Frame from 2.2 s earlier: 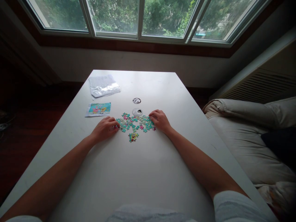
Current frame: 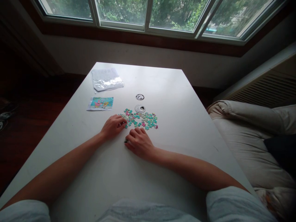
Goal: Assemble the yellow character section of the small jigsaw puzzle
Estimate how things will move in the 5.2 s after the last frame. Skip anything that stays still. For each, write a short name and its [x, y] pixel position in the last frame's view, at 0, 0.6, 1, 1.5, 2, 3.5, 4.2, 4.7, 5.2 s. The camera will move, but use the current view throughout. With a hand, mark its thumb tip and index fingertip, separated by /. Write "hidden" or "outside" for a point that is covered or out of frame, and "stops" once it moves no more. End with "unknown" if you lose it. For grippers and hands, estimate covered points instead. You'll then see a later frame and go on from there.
teal puzzle piece with black and white marks: [126, 142] [130, 149] [132, 149] [138, 135] [134, 140] stops
left hand: [126, 123]/[126, 124] [125, 124]/[125, 125] [125, 125]/[126, 126] [128, 132]/[129, 132] [128, 136]/[132, 136] stops
right hand: [126, 144]/[128, 141] [135, 149]/[134, 145] [132, 153]/[132, 148] [140, 138]/[138, 136] [138, 141]/[134, 137] [136, 142]/[135, 139] [142, 136]/[137, 136] [140, 138]/[138, 139] [141, 134]/[140, 136]

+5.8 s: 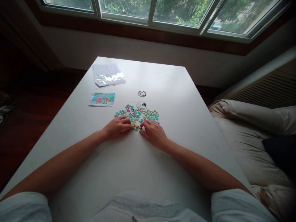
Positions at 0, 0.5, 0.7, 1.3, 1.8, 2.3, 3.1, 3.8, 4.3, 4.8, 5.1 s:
teal puzzle piece with black and white marks: [137, 130] [138, 130] [138, 130] [138, 131] [138, 131] [137, 132] [138, 133] [137, 134] [137, 135] stops
right hand: [141, 131]/[142, 128] [142, 130]/[142, 129] [143, 130]/[143, 128] [142, 132]/[141, 132] [141, 134]/[141, 132] [138, 136]/[140, 134] [138, 136]/[141, 134] [139, 136]/[139, 134] [140, 135]/[140, 135] [138, 140]/[137, 137] [138, 138]/[141, 135]

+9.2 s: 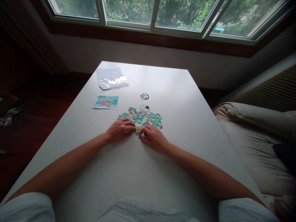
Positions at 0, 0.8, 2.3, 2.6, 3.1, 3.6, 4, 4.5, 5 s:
right hand: [143, 138]/[141, 135] [141, 138]/[140, 135] [144, 135]/[142, 133] [145, 135]/[142, 133] [143, 137]/[143, 138] [141, 142]/[140, 142] stops

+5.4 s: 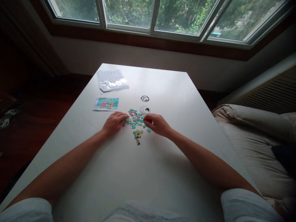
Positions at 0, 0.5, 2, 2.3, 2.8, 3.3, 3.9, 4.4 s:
dark teal puzzle piece: hidden hidden hidden hidden hidden [134, 116] [135, 117] [142, 124]
left hand: [124, 120]/[130, 117] [116, 117]/[123, 115] [131, 116]/[133, 116] [134, 117]/[136, 117] [136, 117]/[138, 117] [132, 114]/[134, 114] [134, 118]/[135, 117] [141, 123]/[141, 122]
right hand: [146, 122]/[145, 123] [145, 113]/[145, 114] [155, 116]/[152, 114] [155, 117]/[152, 114] [154, 117]/[152, 114] [155, 117]/[153, 114] [155, 117]/[152, 114] [153, 119]/[151, 118]

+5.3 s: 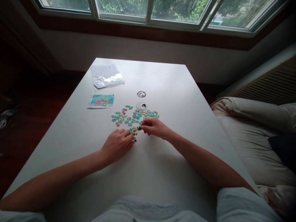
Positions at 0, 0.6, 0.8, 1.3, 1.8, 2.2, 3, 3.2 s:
dark teal puzzle piece: [139, 128] [138, 137] stops
left hand: [133, 141]/[131, 142] [133, 149]/[135, 144] [134, 149]/[136, 145] [134, 149]/[137, 142] [133, 149]/[138, 142] [133, 145]/[136, 141] [129, 136]/[134, 133] [129, 136]/[134, 133]
right hand: [141, 128]/[142, 130] [141, 136]/[141, 138] [141, 137]/[141, 139] [141, 137]/[143, 139] [138, 139]/[139, 138] stops

